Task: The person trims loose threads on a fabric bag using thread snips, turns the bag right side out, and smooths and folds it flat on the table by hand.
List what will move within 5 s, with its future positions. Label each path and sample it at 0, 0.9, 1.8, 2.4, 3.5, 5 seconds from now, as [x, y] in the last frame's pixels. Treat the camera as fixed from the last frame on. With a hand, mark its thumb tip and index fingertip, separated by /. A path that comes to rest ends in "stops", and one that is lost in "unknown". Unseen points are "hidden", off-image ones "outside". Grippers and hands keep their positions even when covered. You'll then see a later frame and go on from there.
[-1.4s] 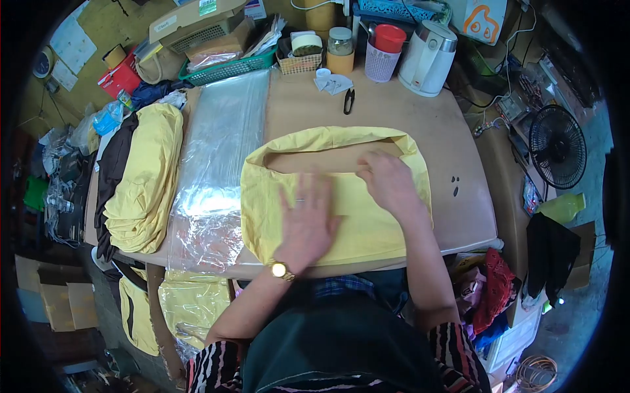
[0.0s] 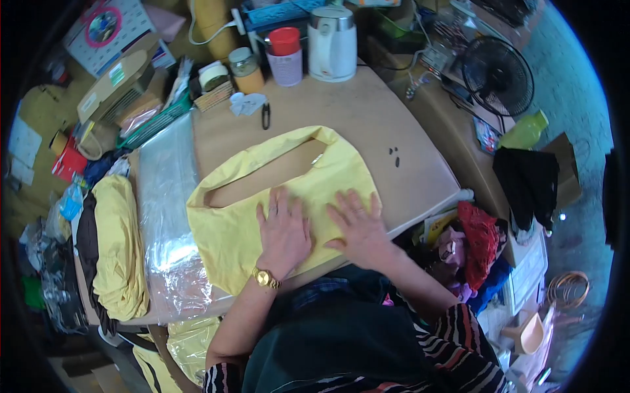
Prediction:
left hand: [308, 223]/[298, 196] [346, 229]/[361, 208] [387, 269]/[377, 221] [324, 231]/[316, 203] [240, 276]/[235, 258] [237, 274]/[242, 266]
right hand: [327, 236]/[333, 202] [377, 205]/[376, 201] [383, 202]/[380, 196] [335, 218]/[337, 190] [349, 210]/[346, 178] [335, 193]/[336, 164]

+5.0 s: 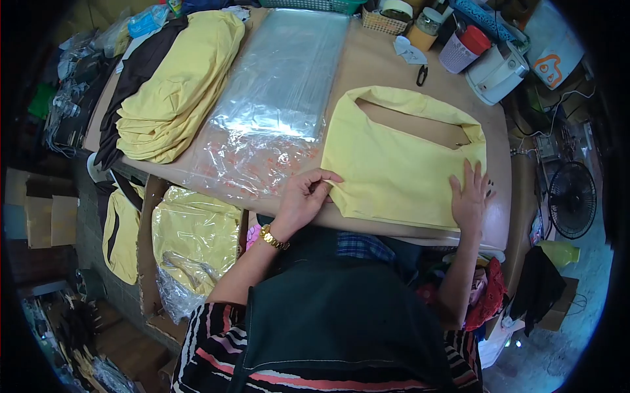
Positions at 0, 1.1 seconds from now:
yellow fabric shoulder bag: [404, 165] [384, 166]
left hand: [328, 184]/[338, 180] [378, 180]/[368, 137]
right hand: [448, 179]/[464, 160] [415, 193]/[442, 169]

